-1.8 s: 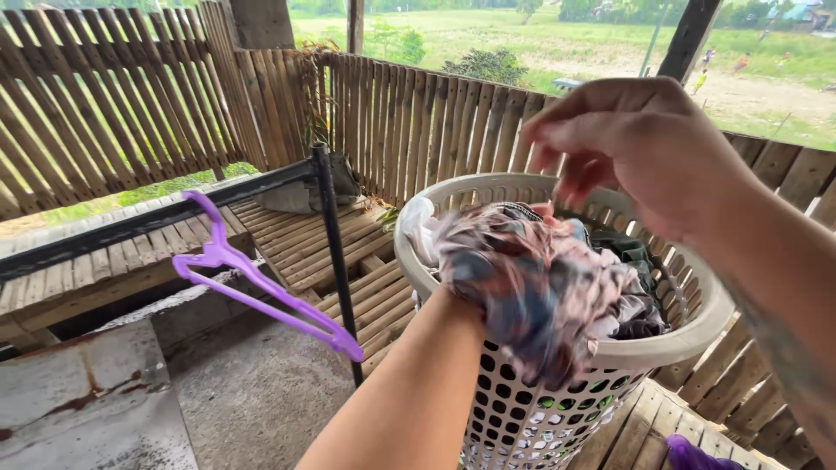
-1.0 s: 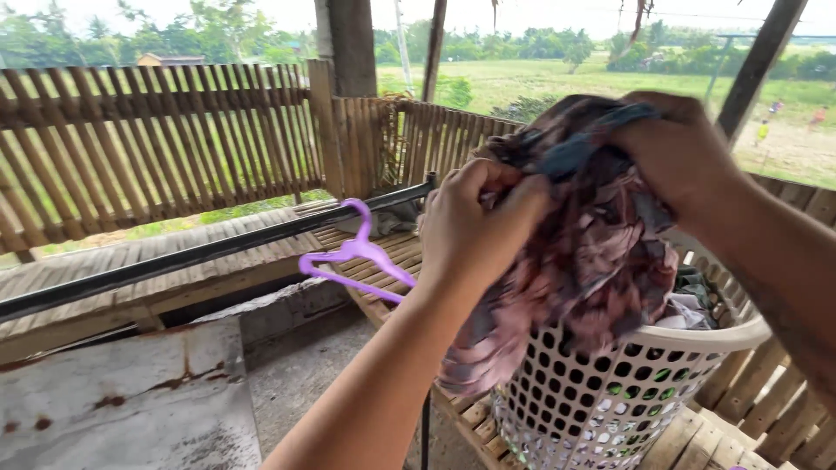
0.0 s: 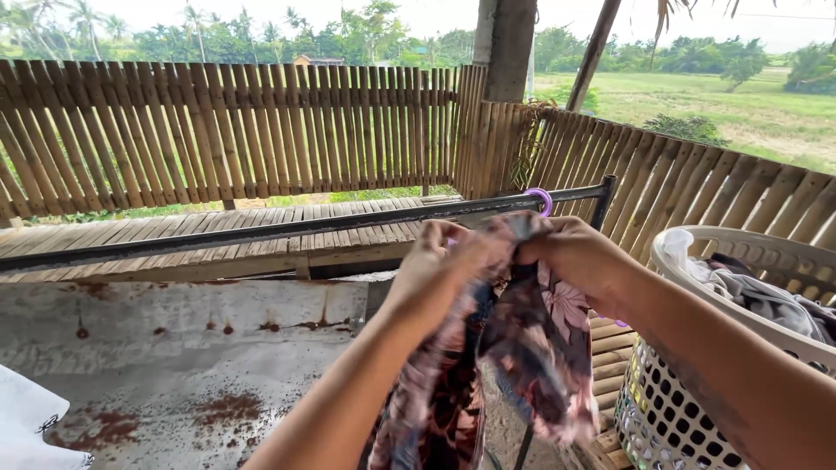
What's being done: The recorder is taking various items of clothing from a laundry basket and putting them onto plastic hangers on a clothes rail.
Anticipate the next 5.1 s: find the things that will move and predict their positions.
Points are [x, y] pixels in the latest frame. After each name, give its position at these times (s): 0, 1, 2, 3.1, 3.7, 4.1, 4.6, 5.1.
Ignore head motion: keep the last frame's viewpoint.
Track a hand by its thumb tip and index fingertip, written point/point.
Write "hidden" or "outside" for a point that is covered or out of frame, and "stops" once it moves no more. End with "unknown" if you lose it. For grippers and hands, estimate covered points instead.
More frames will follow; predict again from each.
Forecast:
floral patterned shorts: [486, 346] [453, 363] [361, 357] [439, 319] [413, 340] [426, 323] [469, 276] [487, 282]
purple plastic hanger: [538, 204] [538, 204] [538, 204] [538, 204] [539, 235] [609, 140] [574, 139] [544, 162]
left hand: [467, 251]/[459, 247] [445, 284]/[448, 257] [320, 297]/[362, 264] [391, 225]/[383, 199] [409, 223]/[410, 206] [415, 200]/[420, 203] [411, 110]/[410, 103] [305, 176]/[313, 160]
right hand: [518, 260]/[511, 262] [506, 308]/[508, 290] [538, 207]/[518, 219] [523, 260]/[544, 243] [535, 248]/[528, 249] [605, 168]/[603, 179] [528, 195]/[516, 195] [544, 189]/[532, 189]

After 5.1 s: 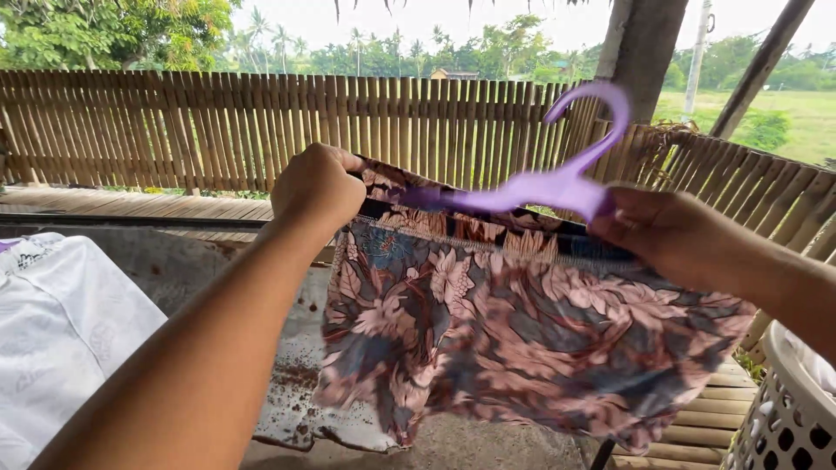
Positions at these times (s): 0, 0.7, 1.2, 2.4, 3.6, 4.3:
floral patterned shorts: [516, 320] [542, 374] [494, 339] [199, 365] [107, 405] hidden
purple plastic hanger: [549, 198] [549, 223] [547, 198] [141, 246] [58, 214] hidden
left hand: [351, 185]/[362, 172] [483, 239]/[480, 228] [471, 211]/[476, 195] [147, 232]/[158, 233] [117, 239]/[94, 224] [435, 308]/[436, 330]
right hand: [599, 225]/[588, 224] [607, 239]/[619, 238] [603, 238]/[593, 206] [175, 266]/[158, 269] [122, 266]/[117, 275] [505, 368]/[503, 364]

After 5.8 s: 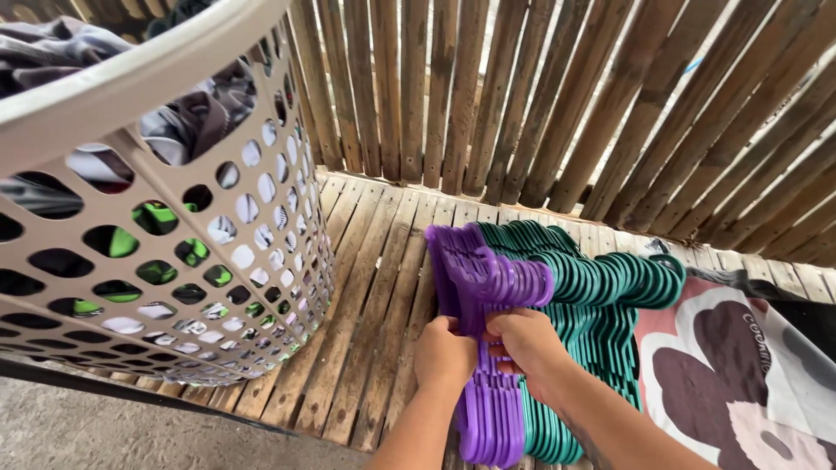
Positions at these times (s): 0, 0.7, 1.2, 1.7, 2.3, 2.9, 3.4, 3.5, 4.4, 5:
purple plastic hanger: [473, 300] [431, 305] outside outside outside outside hidden hidden hidden hidden
left hand: [466, 333]/[453, 320] [382, 341]/[375, 325] outside unknown
right hand: [492, 326]/[485, 324] [416, 299]/[409, 318] outside unknown

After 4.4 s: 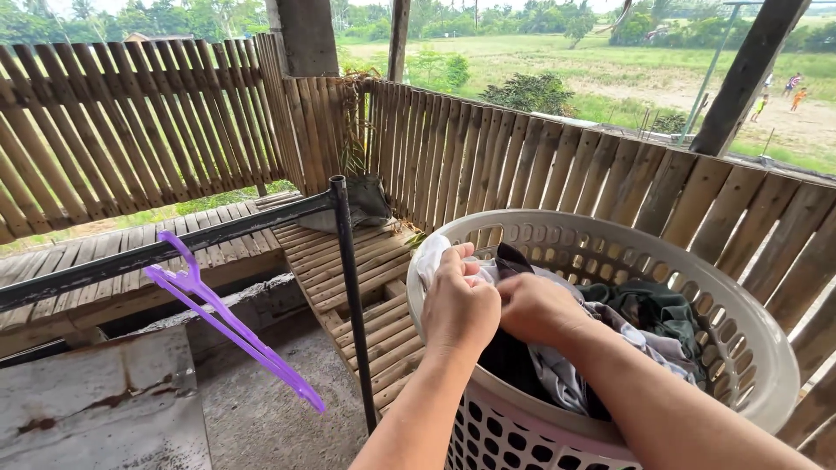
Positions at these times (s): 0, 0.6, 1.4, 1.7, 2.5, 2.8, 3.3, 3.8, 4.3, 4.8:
pale mauve T-shirt: [542, 281] [515, 266] [421, 227] [398, 260] outside outside outside outside outside outside
left hand: [470, 286]/[466, 249] [506, 273]/[499, 272] [270, 147]/[286, 147] [151, 179]/[203, 153] unknown
right hand: [497, 314]/[493, 305] [530, 229]/[525, 226] [574, 204]/[556, 203] [577, 144]/[553, 131] [85, 261]/[29, 266] [181, 280]/[173, 311] outside outside outside outside

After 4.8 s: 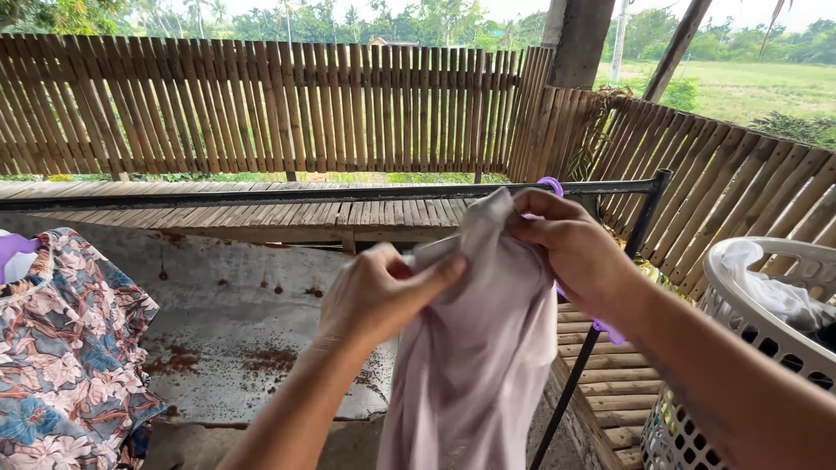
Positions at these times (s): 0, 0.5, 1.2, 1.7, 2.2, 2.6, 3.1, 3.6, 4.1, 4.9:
purple plastic hanger: [568, 281] [568, 281] [568, 281] [568, 281] [568, 281] [568, 281] [568, 281] [568, 281] [530, 243] [723, 127]
pale mauve T-shirt: [473, 346] [500, 354] [495, 365] [483, 365] [455, 347] [460, 353] [482, 332] [413, 319] [435, 318] [450, 342]
left hand: [453, 263]/[424, 275] [480, 241]/[480, 246] [490, 291]/[484, 286] [477, 277]/[466, 276] [411, 220]/[409, 209] [351, 291]/[378, 282] [425, 236]/[427, 213] [423, 234]/[432, 205] [424, 232]/[440, 200] [461, 220]/[483, 204]
right hand: [515, 223]/[504, 216] [494, 247]/[488, 240] [515, 268]/[505, 245] [506, 243]/[515, 245] [555, 268]/[551, 258] [553, 230]/[544, 221] [536, 230]/[527, 237] [545, 225]/[551, 234] [530, 259]/[526, 249] [694, 135]/[670, 125]

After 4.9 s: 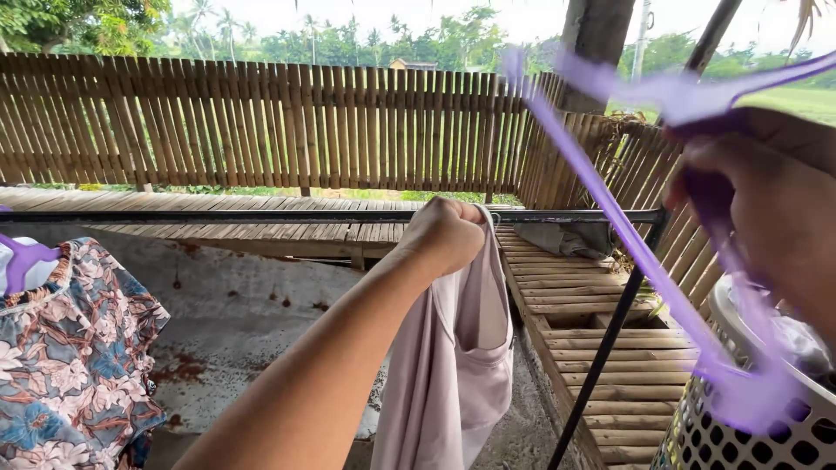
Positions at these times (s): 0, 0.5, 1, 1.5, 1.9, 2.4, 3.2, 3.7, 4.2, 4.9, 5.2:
purple plastic hanger: [666, 170] [487, 139] [332, 252] [373, 262] [206, 295] [300, 262] [229, 283] [339, 263] [357, 254] [373, 268] [425, 257]
pale mauve T-shirt: [447, 359] [451, 339] [460, 364] [476, 363] [485, 381] [419, 370] [440, 377] [473, 369] [468, 359] [497, 368] [486, 380]
left hand: [462, 239]/[484, 223] [452, 195]/[478, 192] [327, 238]/[345, 231] [305, 219]/[310, 229] [427, 258]/[425, 217] [403, 234]/[400, 211] [402, 234]/[387, 216] [349, 236]/[355, 241] [312, 222]/[320, 231] [388, 242]/[378, 232] [380, 242]/[369, 230]
right hand: [687, 165]/[664, 154] [554, 198]/[563, 190] [518, 253]/[511, 249] [535, 261]/[532, 264] [496, 252]/[510, 266] [544, 249]/[547, 232] [497, 265]/[505, 247] [538, 255]/[548, 225] [558, 237]/[563, 212] [542, 248]/[546, 225] [506, 281]/[486, 264]

